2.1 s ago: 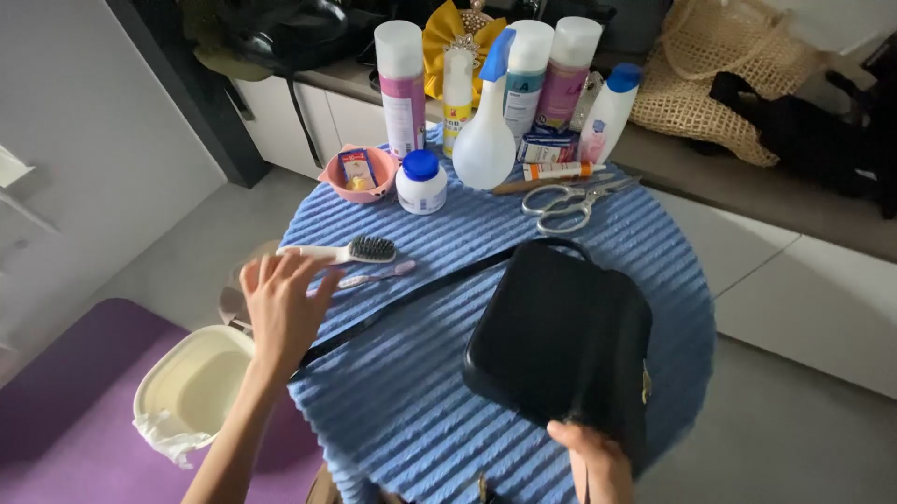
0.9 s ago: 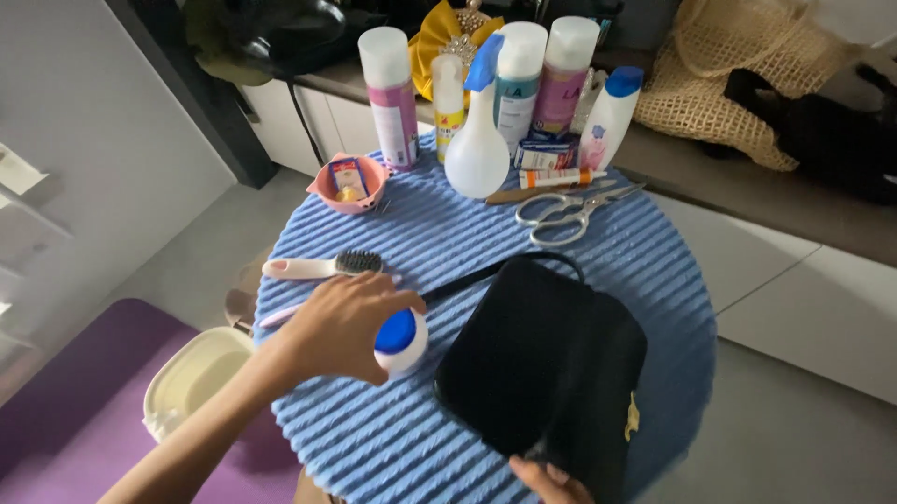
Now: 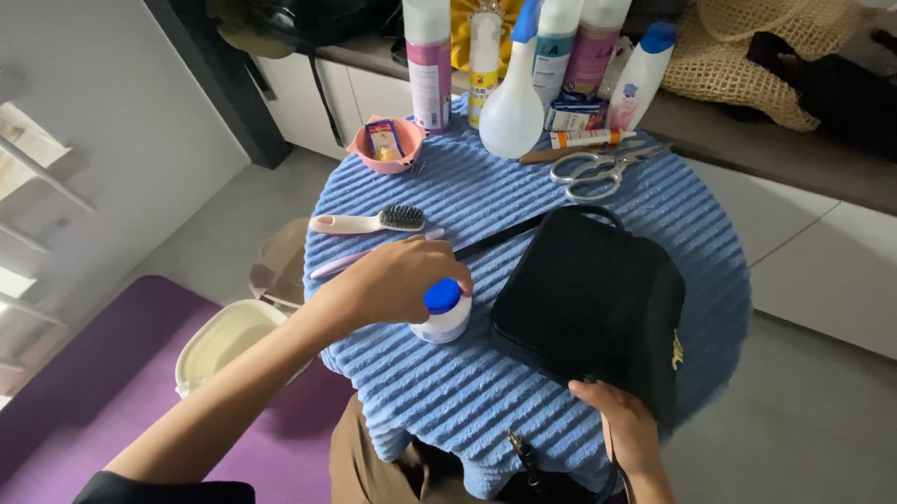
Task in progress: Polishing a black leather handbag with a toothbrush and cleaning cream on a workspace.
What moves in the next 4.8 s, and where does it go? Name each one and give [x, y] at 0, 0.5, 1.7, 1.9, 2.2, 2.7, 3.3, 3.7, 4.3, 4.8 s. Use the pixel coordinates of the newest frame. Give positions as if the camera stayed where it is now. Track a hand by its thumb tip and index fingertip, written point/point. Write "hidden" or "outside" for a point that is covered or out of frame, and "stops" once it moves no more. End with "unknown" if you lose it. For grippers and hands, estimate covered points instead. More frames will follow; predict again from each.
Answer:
black leather handbag: [589, 308] [594, 301] [594, 301] [594, 301] [594, 301] [594, 309] [592, 303] [582, 264] [603, 251] [603, 254]
white cream jar: [442, 315] [443, 311] [435, 300] stops
blue jar lid: [442, 295] [439, 293] [368, 247] [360, 275] [353, 282] stops
left hand: [426, 308]/[468, 288] [430, 316]/[467, 276] [377, 276]/[372, 220] [358, 303]/[351, 254] [352, 293]/[344, 255] [447, 322]/[442, 293] [456, 322]/[439, 290] [412, 315]/[444, 265] [551, 305]/[540, 239] [571, 312]/[535, 235]
right hand: [576, 381]/[594, 397] [603, 453]/[598, 396] [411, 325]/[486, 242] [454, 333]/[504, 263] [573, 386]/[571, 357] [581, 436]/[613, 395] [562, 410]/[595, 396] [591, 353]/[617, 319] [645, 298]/[650, 271] [647, 297]/[654, 270]

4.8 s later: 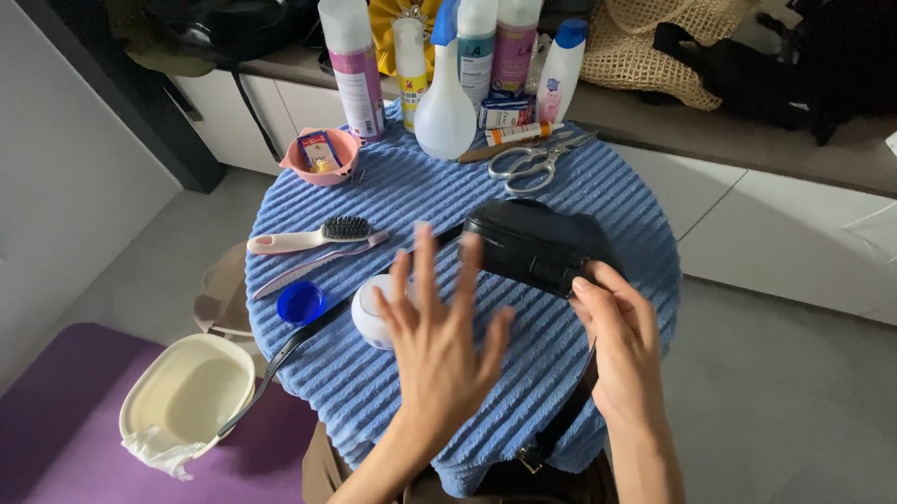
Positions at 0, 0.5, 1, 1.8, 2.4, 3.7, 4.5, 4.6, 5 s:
left hand: [514, 308]/[471, 238] [516, 307]/[469, 236] [498, 300]/[457, 238] [512, 335]/[474, 271] [561, 365]/[547, 299] [513, 322]/[502, 264] [525, 308]/[498, 242] [527, 308]/[501, 241] [515, 280]/[499, 219]
right hand: [584, 285]/[589, 259] [602, 286]/[575, 256] [590, 297]/[572, 267] [577, 302]/[558, 276] [575, 301]/[560, 290] [578, 309]/[549, 280] [602, 272]/[586, 257] [602, 271]/[590, 256] [597, 276]/[577, 258]

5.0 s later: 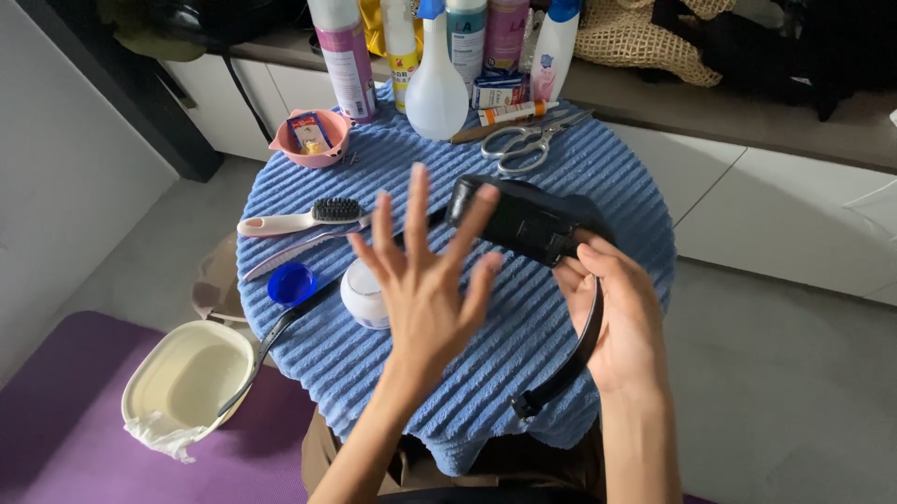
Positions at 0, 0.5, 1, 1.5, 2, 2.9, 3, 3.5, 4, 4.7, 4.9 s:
black leather handbag: [527, 223] [522, 226] [527, 225] [565, 236] [631, 248] [628, 234] [612, 227] [568, 226] [571, 218] [544, 257] [543, 258]
left hand: [497, 252]/[481, 191] [554, 288]/[546, 228] [535, 252]/[510, 211] [518, 269]/[508, 203] [623, 333]/[618, 245] [574, 289]/[567, 223] [612, 319]/[620, 252] [578, 296]/[576, 240] [495, 328]/[521, 305] [399, 302]/[373, 304] [410, 302]/[379, 299]
right hand: [581, 249]/[562, 231] [574, 260]/[552, 241] [574, 257]/[556, 241] [634, 276]/[610, 246] [749, 305]/[714, 275] [724, 311]/[708, 278] [693, 301]/[678, 267] [653, 278]/[630, 250] [663, 274]/[655, 245] [643, 276]/[636, 278] [640, 277]/[628, 269]

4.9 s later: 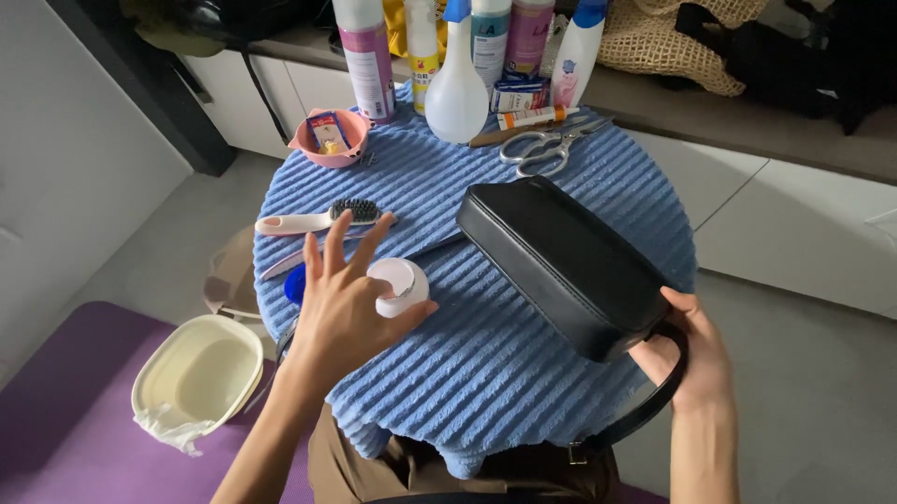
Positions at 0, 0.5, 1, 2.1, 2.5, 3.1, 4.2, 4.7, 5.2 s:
black leather handbag: [563, 266] [568, 260] [573, 242] [581, 241] [576, 246] [579, 238] [582, 238] [579, 237] [574, 239]
left hand: [431, 307]/[399, 303] [416, 281]/[413, 273] [580, 356]/[599, 286] [588, 351]/[606, 294] [578, 323]/[585, 270] [602, 325]/[596, 241] [596, 309]/[609, 246] [587, 313]/[588, 243] [596, 296]/[594, 224]
right hand: [663, 289]/[651, 281] [659, 288]/[654, 286] [661, 284]/[651, 275] [671, 288]/[654, 275] [666, 294]/[660, 301] [664, 288]/[661, 297] [666, 287]/[655, 301] [659, 285]/[652, 309] [660, 291]/[639, 294]

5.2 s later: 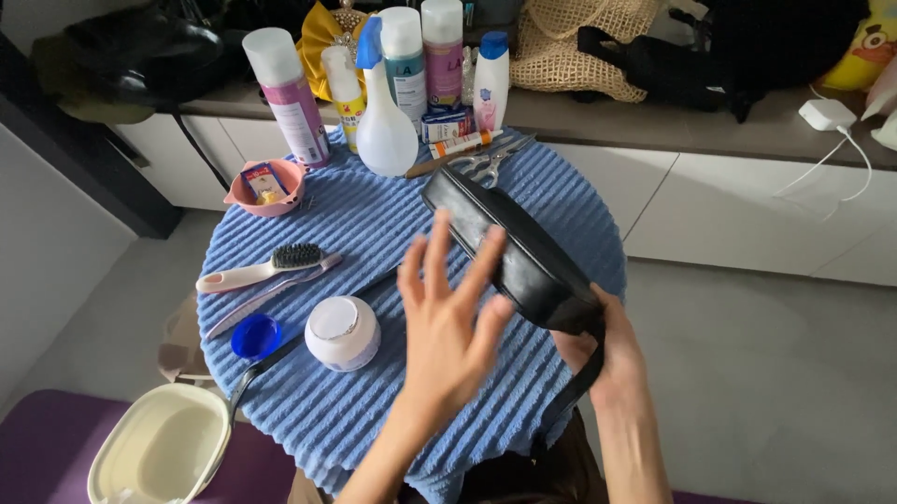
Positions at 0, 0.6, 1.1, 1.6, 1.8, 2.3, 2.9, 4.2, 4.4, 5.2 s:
black leather handbag: [510, 251] [516, 247] [513, 249] [512, 251] [515, 247] [511, 246] [519, 257] [503, 264] stops
left hand: [508, 304]/[503, 238] [511, 312]/[511, 248] [521, 314]/[524, 298] [521, 333]/[509, 269] [531, 351]/[525, 285] [556, 341]/[561, 290] [532, 323]/[545, 265] [538, 359]/[539, 295] [468, 295]/[463, 243] [538, 355]/[527, 288]
right hand: [593, 287]/[576, 293] [595, 285]/[582, 296] [585, 286]/[573, 292] [585, 287]/[563, 274] [583, 285]/[555, 271] [583, 285]/[565, 302] [605, 292]/[569, 287] [574, 286]/[553, 291] [569, 273]/[549, 281] [565, 286]/[544, 297]

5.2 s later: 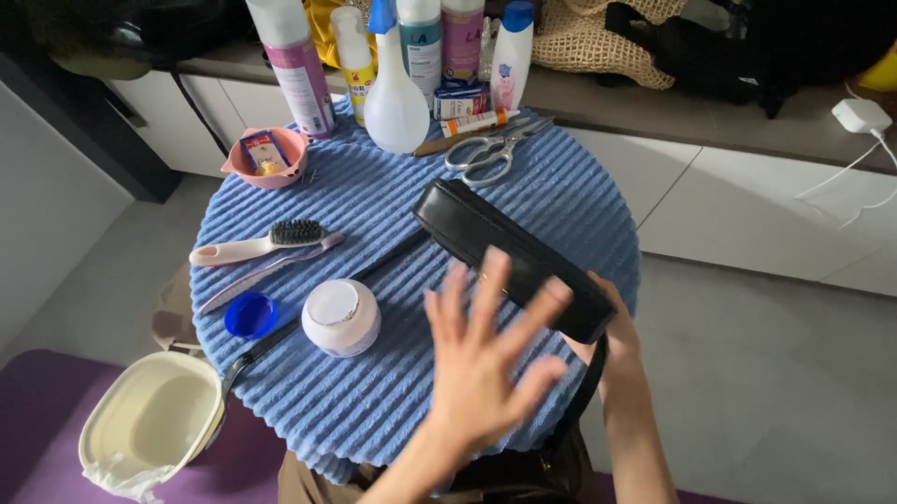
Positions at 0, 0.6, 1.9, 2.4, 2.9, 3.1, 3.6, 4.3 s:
black leather handbag: [514, 259] [522, 277] [524, 291] [515, 291] [515, 283] [514, 280] [515, 278] [521, 284]
left hand: [557, 359]/[550, 287] [460, 286]/[436, 154] [515, 333]/[477, 268] [493, 314]/[459, 257] [488, 318]/[456, 261] [574, 378]/[566, 311] [586, 368]/[572, 299] [484, 329]/[458, 271]
right hand: [580, 282]/[555, 290] [597, 254]/[568, 269] [557, 325]/[577, 283] [549, 325]/[569, 286] [544, 311]/[573, 273] [542, 310]/[575, 271] [537, 312]/[580, 263] [544, 309]/[590, 262]

